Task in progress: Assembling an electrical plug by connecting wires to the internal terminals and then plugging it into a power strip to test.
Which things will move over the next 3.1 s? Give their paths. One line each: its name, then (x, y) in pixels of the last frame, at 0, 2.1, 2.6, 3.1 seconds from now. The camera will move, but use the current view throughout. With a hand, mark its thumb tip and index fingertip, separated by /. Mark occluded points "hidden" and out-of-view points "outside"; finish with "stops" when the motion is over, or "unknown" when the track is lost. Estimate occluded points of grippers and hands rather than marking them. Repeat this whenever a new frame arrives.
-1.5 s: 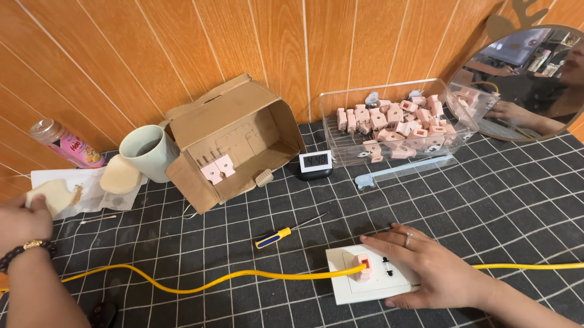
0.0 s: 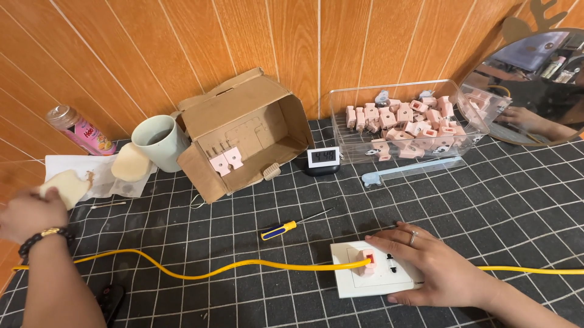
pale bitten piece of food: (64, 189) (65, 217) stops

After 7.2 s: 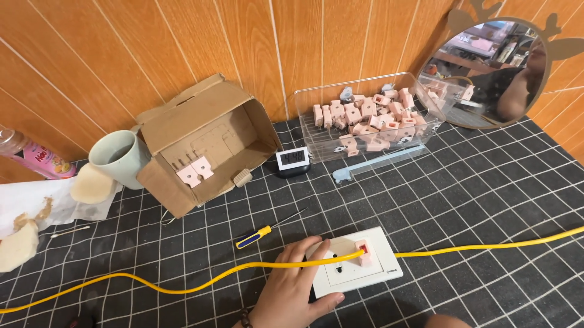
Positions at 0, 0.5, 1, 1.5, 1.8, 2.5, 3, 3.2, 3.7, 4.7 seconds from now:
left hand: (342, 297)/(329, 243) (342, 297)/(320, 234) (346, 295)/(329, 241) (345, 293)/(322, 230) (344, 295)/(330, 243) (344, 294)/(325, 232) (344, 295)/(327, 235) (343, 295)/(331, 244) (344, 295)/(326, 233) (343, 295)/(332, 245)

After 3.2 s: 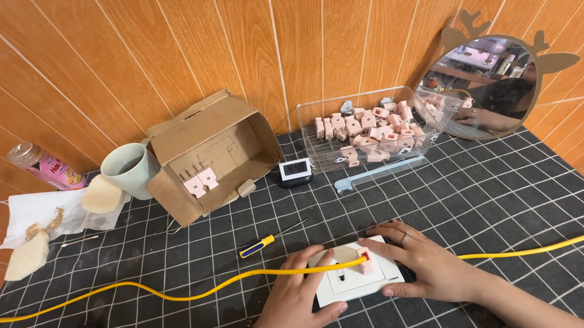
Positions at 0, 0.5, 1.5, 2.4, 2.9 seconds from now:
right hand: (381, 294)/(359, 240) (381, 294)/(375, 219) (381, 295)/(358, 242) stops

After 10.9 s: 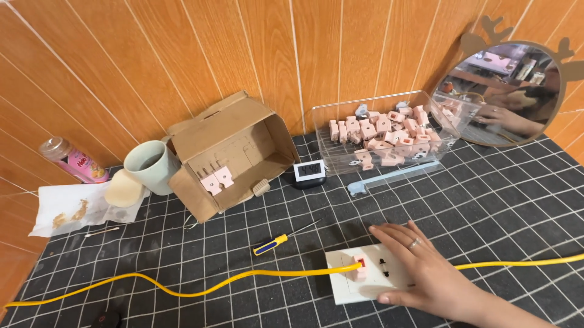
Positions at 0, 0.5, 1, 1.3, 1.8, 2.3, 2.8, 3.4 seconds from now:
pale bitten piece of food: hidden hidden hidden (67, 194) (64, 205) (67, 205) (62, 207) (87, 196)

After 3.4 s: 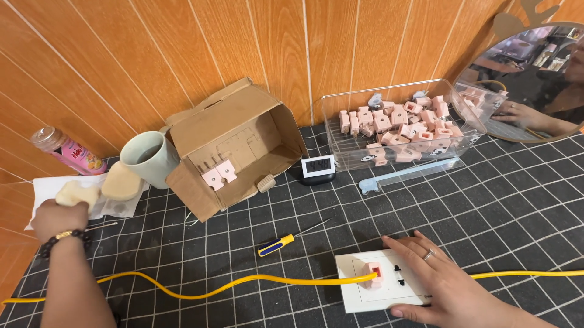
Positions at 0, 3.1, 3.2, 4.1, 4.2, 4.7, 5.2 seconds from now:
pink plug with yellow cable: (373, 275) (373, 275) (373, 275) (397, 275) (398, 276) (388, 276) (388, 276)
left hand: (80, 206)/(63, 207) (330, 322)/(319, 306) outside/(341, 282) (406, 283)/(397, 269) (407, 282)/(397, 270) (362, 314)/(349, 253) (362, 313)/(348, 251)
right hand: (390, 312)/(385, 241) (399, 312)/(392, 241) (397, 312)/(390, 242) (391, 319)/(383, 252) (391, 320)/(383, 253) (391, 318)/(386, 240) (396, 318)/(387, 239)

